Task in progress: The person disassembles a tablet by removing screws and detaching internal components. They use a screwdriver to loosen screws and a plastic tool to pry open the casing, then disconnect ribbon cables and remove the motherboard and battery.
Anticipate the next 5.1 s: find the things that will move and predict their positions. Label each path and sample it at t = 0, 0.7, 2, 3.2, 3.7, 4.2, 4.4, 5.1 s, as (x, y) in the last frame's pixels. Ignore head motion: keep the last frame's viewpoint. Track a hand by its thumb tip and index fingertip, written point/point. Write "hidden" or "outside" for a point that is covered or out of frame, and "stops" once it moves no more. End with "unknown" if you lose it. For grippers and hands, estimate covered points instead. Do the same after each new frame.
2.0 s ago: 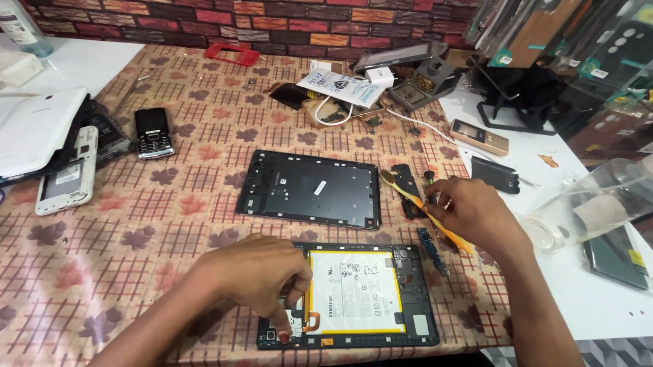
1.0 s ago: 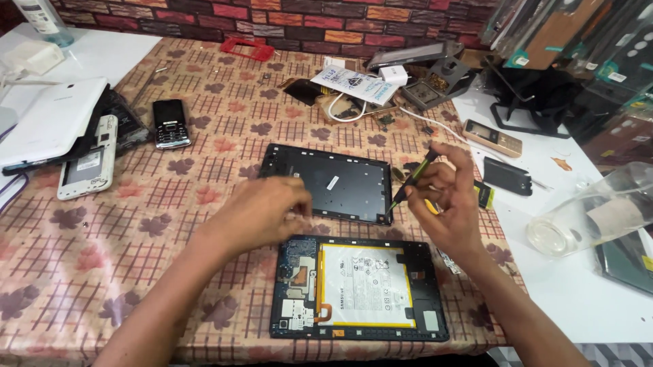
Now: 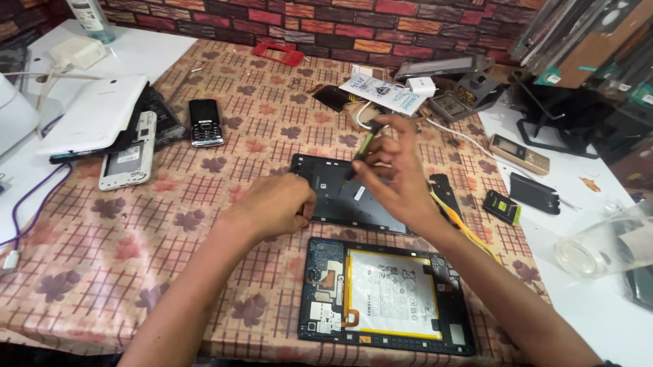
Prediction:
black and green precision screwdriver: (361, 152) (342, 163) (343, 164) (344, 166) (349, 162) (350, 159) (351, 160) (345, 173)
left hand: (298, 217)/(301, 213) (290, 193)/(291, 187) (309, 214)/(312, 207) (321, 215)/(322, 204) (320, 209)/(322, 202) (317, 206)/(322, 197) (317, 205)/(322, 198) (304, 222)/(308, 213)
right hand: (357, 166)/(381, 120) (341, 177)/(358, 133) (341, 179)/(357, 135) (344, 182)/(359, 136) (348, 180)/(365, 133) (349, 175)/(368, 129) (348, 175)/(367, 130) (343, 191)/(357, 140)

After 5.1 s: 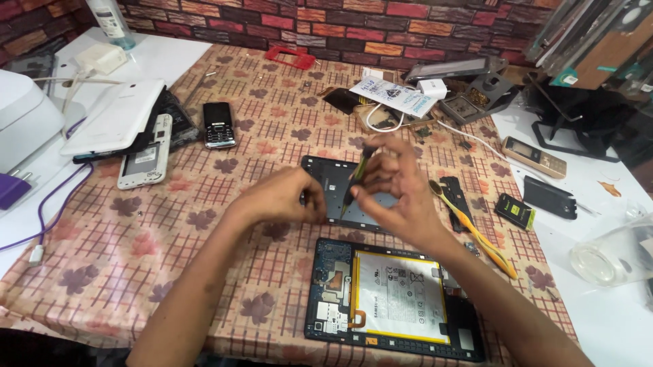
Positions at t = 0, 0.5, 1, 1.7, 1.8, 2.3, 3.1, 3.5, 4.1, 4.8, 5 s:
black and green precision screwdriver: (358, 174) (320, 229) (320, 231) (326, 245) (332, 236) (339, 234) (350, 217) (334, 239) (340, 218) (371, 172) (371, 173)
left hand: (317, 223)/(321, 213) (311, 248)/(305, 229) (312, 249)/(310, 228) (311, 248)/(314, 236) (310, 248)/(314, 236) (310, 250)/(313, 238) (317, 220)/(315, 217) (320, 194)/(321, 189) (324, 203)/(330, 194) (323, 212)/(332, 208) (322, 213)/(332, 210)
right hand: (356, 191)/(370, 141) (324, 253)/(316, 204) (324, 254)/(317, 208) (326, 266)/(331, 224) (330, 256)/(338, 215) (329, 254)/(344, 215) (342, 233)/(361, 190) (336, 262)/(346, 221) (336, 241)/(348, 187) (362, 189)/(389, 154) (363, 191)/(388, 153)

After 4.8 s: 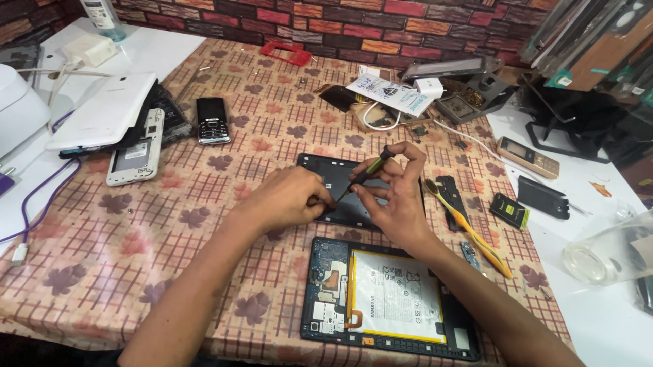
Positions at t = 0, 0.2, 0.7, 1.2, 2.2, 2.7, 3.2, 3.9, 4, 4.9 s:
black and green precision screwdriver: (368, 170) (368, 171) (368, 173) (361, 178) (365, 177) (350, 196) (348, 199) stops
left hand: (320, 210)/(328, 206) (319, 210)/(329, 208) (315, 203)/(322, 197) (317, 202)/(315, 193) (319, 214)/(327, 210) (307, 235)/(314, 229) (308, 240)/(313, 233) (305, 238)/(312, 231) (306, 238)/(313, 231) (309, 242)/(315, 233)
right hand: (359, 187)/(387, 152) (360, 189)/(386, 152) (359, 192)/(386, 153) (353, 197)/(378, 159) (355, 197)/(383, 156) (340, 221)/(369, 172) (339, 222)/(365, 173) stops

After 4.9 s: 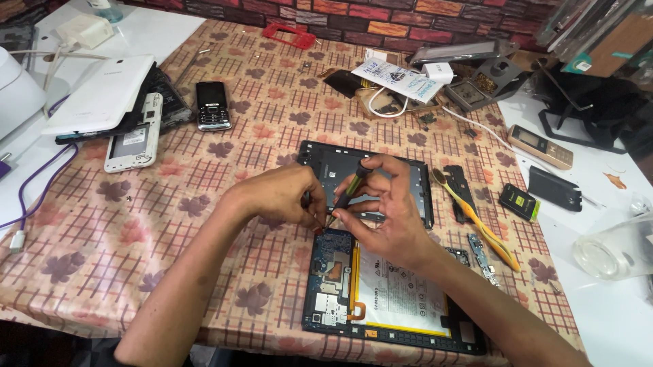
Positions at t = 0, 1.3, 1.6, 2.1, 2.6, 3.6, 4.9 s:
black and green precision screwdriver: (350, 189) (343, 192) (342, 196) (350, 193) (343, 193) (375, 161) (391, 154)
left hand: (311, 232)/(317, 223) (309, 234)/(320, 226) (307, 191)/(312, 187) (308, 177)/(324, 169) (325, 182)/(316, 178) (315, 178)/(314, 175) (330, 197)/(338, 183)
right hand: (340, 215)/(367, 162) (339, 216)/(359, 167) (339, 214)/(357, 182) (338, 209)/(362, 171) (335, 213)/(355, 178) (368, 172)/(402, 133) (380, 164)/(425, 130)

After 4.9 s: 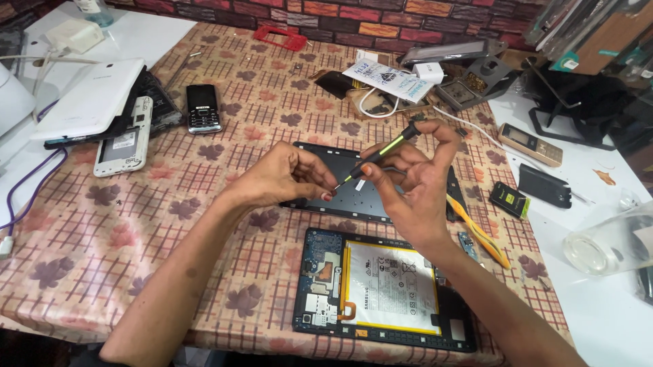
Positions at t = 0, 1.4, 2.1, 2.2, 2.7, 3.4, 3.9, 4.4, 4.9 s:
black and green precision screwdriver: (381, 154) (370, 171) (353, 203) (353, 204) (360, 211) (353, 219) (351, 211) (346, 225) (355, 205)
left hand: (322, 198)/(330, 184) (327, 191)/(337, 188) (320, 233)/(330, 227) (320, 234)/(331, 227) (320, 229)/(330, 222) (325, 214)/(329, 205) (316, 172)/(318, 165) (308, 164)/(307, 159) (314, 183)/(324, 178)
right hand: (370, 165)/(414, 130) (365, 190)/(394, 143) (350, 228)/(363, 182) (349, 229)/(361, 184) (351, 227)/(367, 192) (344, 242)/(362, 193) (349, 229)/(359, 194) (341, 244)/(357, 207) (354, 219)/(367, 182)

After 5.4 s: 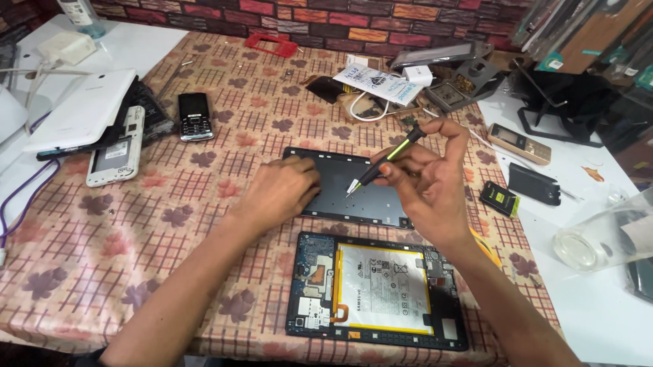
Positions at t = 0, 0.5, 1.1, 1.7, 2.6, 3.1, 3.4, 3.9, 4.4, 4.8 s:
black and green precision screwdriver: (388, 158) (385, 157) (382, 159) (388, 159) (396, 163) (398, 164) (397, 165) (401, 164) (320, 242) (316, 244)
left hand: (317, 190)/(311, 183) (326, 191)/(337, 186) (328, 193)/(339, 190) (329, 192)/(337, 189) (327, 194)/(338, 181) (332, 189)/(341, 173) (332, 189)/(342, 172) (328, 181)/(341, 170) (312, 241)/(320, 233) (310, 243)/(318, 235)
right hand: (386, 166)/(421, 134) (383, 166)/(419, 139) (379, 169)/(415, 140) (383, 170)/(422, 143) (390, 176)/(439, 151) (390, 175)/(440, 152) (389, 175)/(440, 152) (392, 177)/(443, 156) (322, 263)/(335, 224) (319, 263)/(328, 225)

